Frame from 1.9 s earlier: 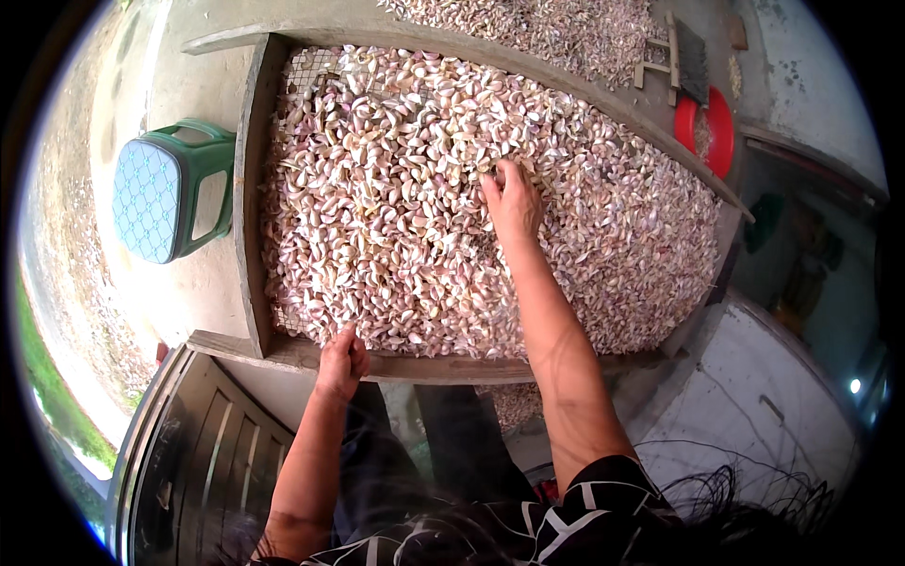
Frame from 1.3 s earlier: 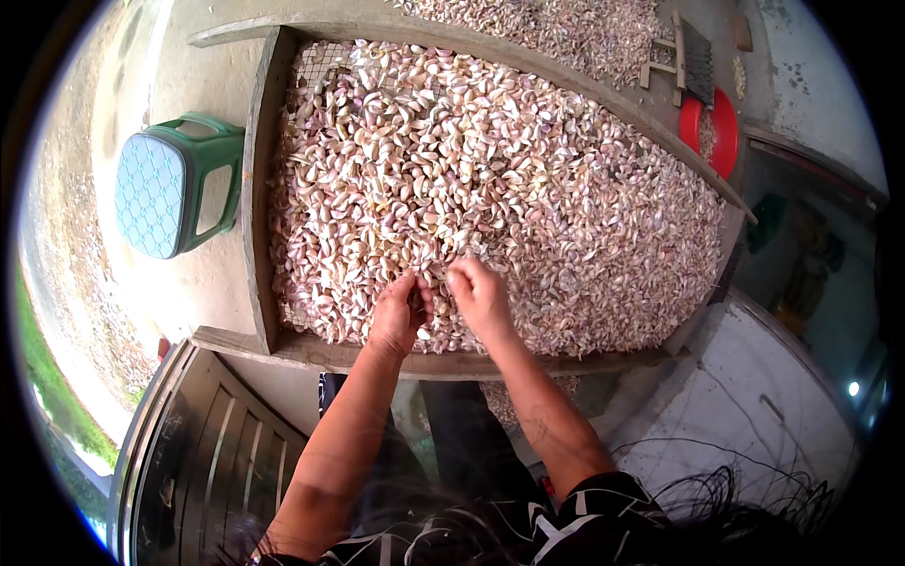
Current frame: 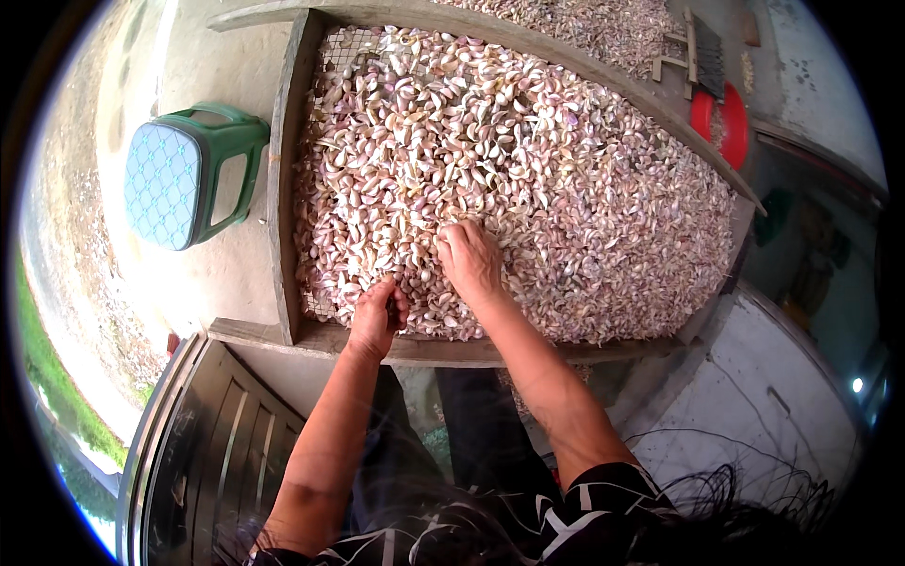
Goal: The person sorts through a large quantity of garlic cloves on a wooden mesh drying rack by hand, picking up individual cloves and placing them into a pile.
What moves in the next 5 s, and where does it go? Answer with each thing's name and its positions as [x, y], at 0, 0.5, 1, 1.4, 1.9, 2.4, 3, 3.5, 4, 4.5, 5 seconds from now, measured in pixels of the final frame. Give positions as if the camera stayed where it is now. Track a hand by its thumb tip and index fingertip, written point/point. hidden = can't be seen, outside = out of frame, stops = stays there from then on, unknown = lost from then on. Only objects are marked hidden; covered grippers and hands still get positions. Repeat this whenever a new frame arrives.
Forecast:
handful of garlic cloves and scraps: [392, 307] [384, 309] [384, 306] [398, 310] [393, 330] [395, 322] [456, 310] [452, 309] [448, 308] [448, 306] [453, 317]
left hand: [389, 276]/[396, 296] [379, 279]/[390, 296] [376, 275]/[386, 293] [393, 280]/[401, 300] [394, 295]/[397, 316] [394, 286]/[399, 306] [462, 275]/[465, 284] [434, 281]/[446, 294] [442, 273]/[447, 296] [451, 270]/[457, 288] [452, 288]/[462, 306]
right hand: [443, 239]/[447, 235] [428, 244]/[435, 238] [459, 224]/[475, 211] [484, 241]/[495, 240] [463, 235]/[468, 229] [488, 233]/[488, 229] [480, 270]/[480, 260] [453, 311]/[453, 306] [515, 211]/[526, 203] [511, 246]/[510, 239] [458, 303]/[463, 288]

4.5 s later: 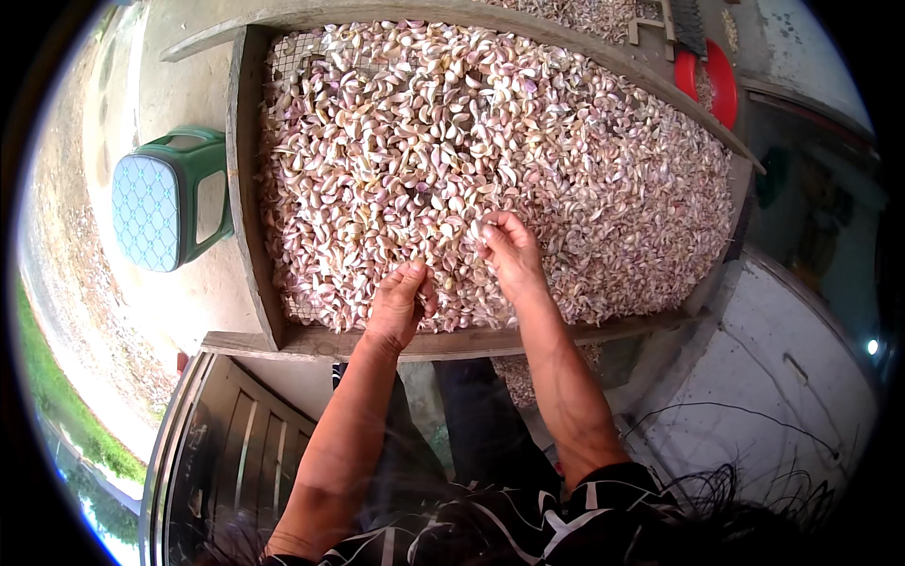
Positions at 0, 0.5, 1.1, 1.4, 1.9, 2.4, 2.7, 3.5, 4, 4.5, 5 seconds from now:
handful of garlic cloves and scraps: [420, 297] [427, 308] [395, 308] [406, 317] [388, 321] [400, 326] [408, 332] [421, 295] [418, 272] [413, 267] [415, 253]
left hand: [419, 260]/[429, 278] [423, 279]/[437, 296] [393, 284]/[406, 289] [398, 292]/[407, 309] [382, 285]/[388, 305] [394, 283]/[402, 315] [401, 292]/[407, 323] [416, 263]/[423, 289] [404, 235]/[421, 251] [404, 230]/[418, 247] [399, 221]/[414, 234]
right hand: [482, 229]/[481, 221] [432, 294]/[434, 277] [406, 274]/[412, 272] [415, 312]/[403, 289] [515, 95]/[536, 80] [553, 125]/[568, 101] [422, 97]/[432, 70] [507, 122]/[515, 120] [458, 205]/[463, 188] [496, 120]/[501, 120] [504, 59]/[530, 49]

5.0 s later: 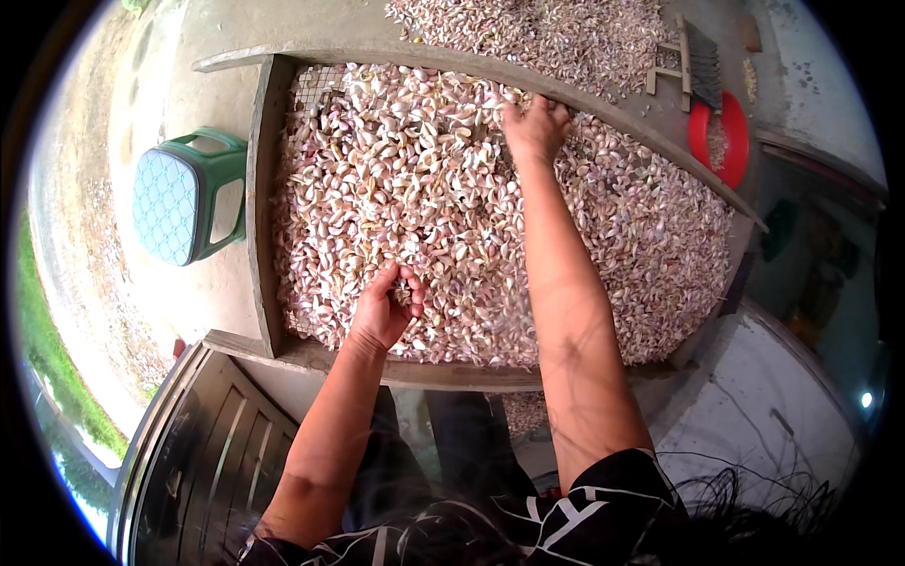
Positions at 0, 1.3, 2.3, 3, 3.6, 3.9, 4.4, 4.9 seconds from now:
handful of garlic cloves and scraps: [402, 293] [362, 334] [343, 340] [347, 348] [347, 348] [350, 347] [371, 339] [345, 343]
left hand: [390, 262]/[402, 276] [353, 305]/[362, 319] [334, 313]/[343, 328] [338, 321]/[348, 337] [337, 321]/[347, 335] [344, 320]/[352, 334] [363, 313]/[377, 315] [338, 317]/[351, 327]
right hand: [503, 112]/[529, 104] [408, 222]/[404, 194] [507, 201]/[517, 211] [459, 227]/[459, 227] [473, 162]/[479, 172] [473, 231]/[483, 239] [374, 329]/[372, 318] [460, 243]/[470, 222]

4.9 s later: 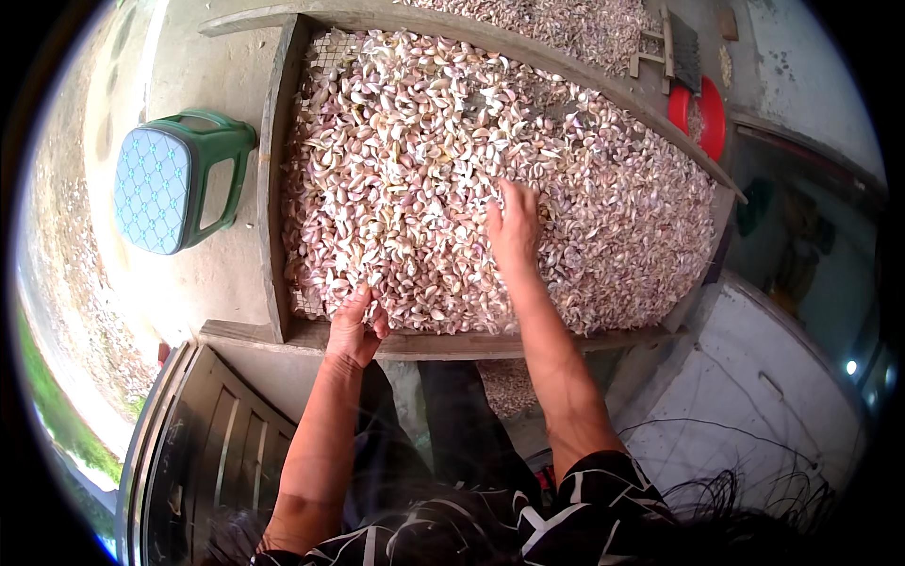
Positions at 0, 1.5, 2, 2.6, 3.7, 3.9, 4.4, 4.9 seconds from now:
handful of garlic cloves and scraps: [371, 314] [404, 328] [425, 323] [408, 325] [395, 334] [397, 335] [384, 340] [375, 338]
left hand: [363, 286]/[375, 296] [398, 295]/[406, 313] [414, 286]/[434, 298] [402, 285]/[410, 304] [394, 298]/[398, 315] [393, 302]/[398, 318] [379, 303]/[386, 319] unknown
right hand: [485, 207]/[495, 187] [496, 253]/[493, 248] [427, 327]/[435, 313] [496, 226]/[498, 219] [531, 227]/[531, 227] [485, 237]/[499, 229] [533, 226]/[525, 239] [476, 230]/[483, 232]

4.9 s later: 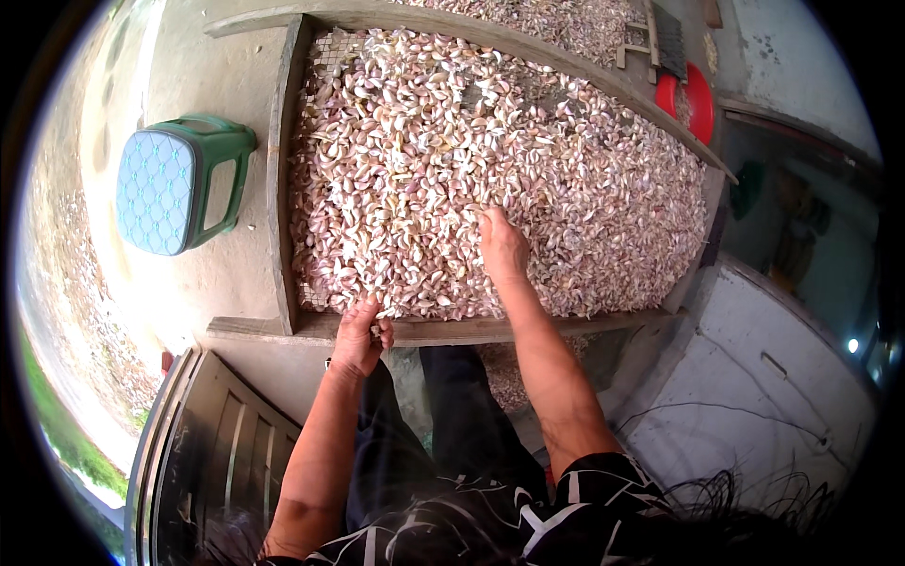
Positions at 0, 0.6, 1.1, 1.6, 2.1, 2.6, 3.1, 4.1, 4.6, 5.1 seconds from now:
handful of garlic cloves and scraps: [388, 322] [378, 321] [403, 309] [381, 298] [122, 331] hidden hidden hidden hidden hidden
small bunch of garlic scraps: hidden hidden hidden hidden hidden hidden hidden [371, 187] [372, 275] [344, 315]
right hand: [482, 215]/[488, 218] [448, 234]/[446, 242] [417, 274]/[415, 282] [359, 312]/[368, 269] [375, 244]/[376, 214] [425, 197]/[428, 193] [427, 206]/[426, 195] [372, 197]/[380, 190] [371, 275]/[375, 269] [383, 197]/[386, 194]

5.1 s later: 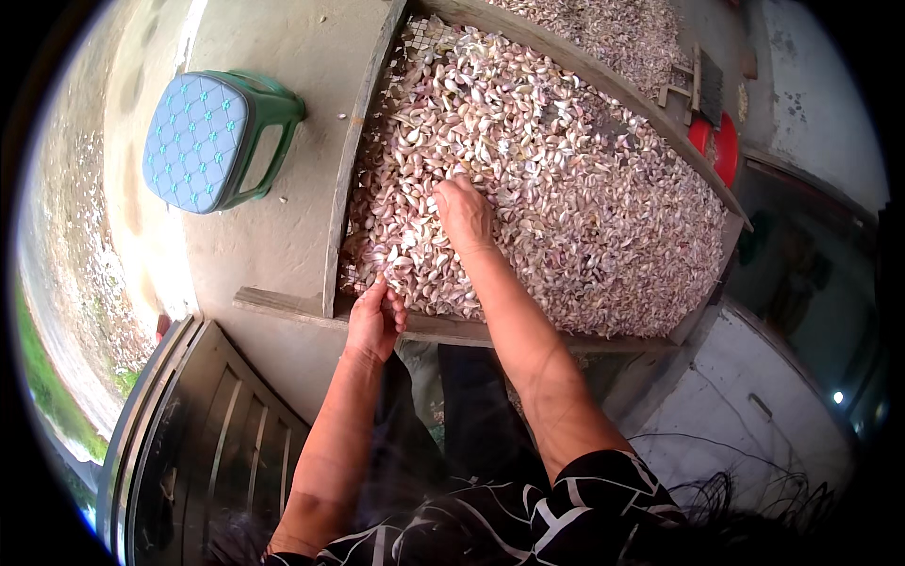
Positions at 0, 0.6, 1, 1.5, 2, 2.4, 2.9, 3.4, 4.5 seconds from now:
small bunch of garlic scraps: [386, 307] [432, 311] [418, 315] [450, 323] [422, 322] [432, 317] [407, 320] [400, 329] [472, 320]
left hand: [379, 275]/[390, 296] [422, 281]/[435, 293] [417, 288]/[426, 293] [446, 292]/[458, 308] [416, 288]/[429, 299] [424, 293]/[437, 301] [399, 288]/[416, 295] [394, 302]/[399, 324] [463, 296]/[475, 309]
right hand: [439, 195]/[443, 193] [440, 310]/[441, 308] [490, 182]/[494, 174] [481, 268]/[485, 271] [451, 235]/[454, 228] [448, 285]/[453, 292] [411, 328]/[411, 302] [472, 270]/[478, 266] [466, 324]/[477, 309]

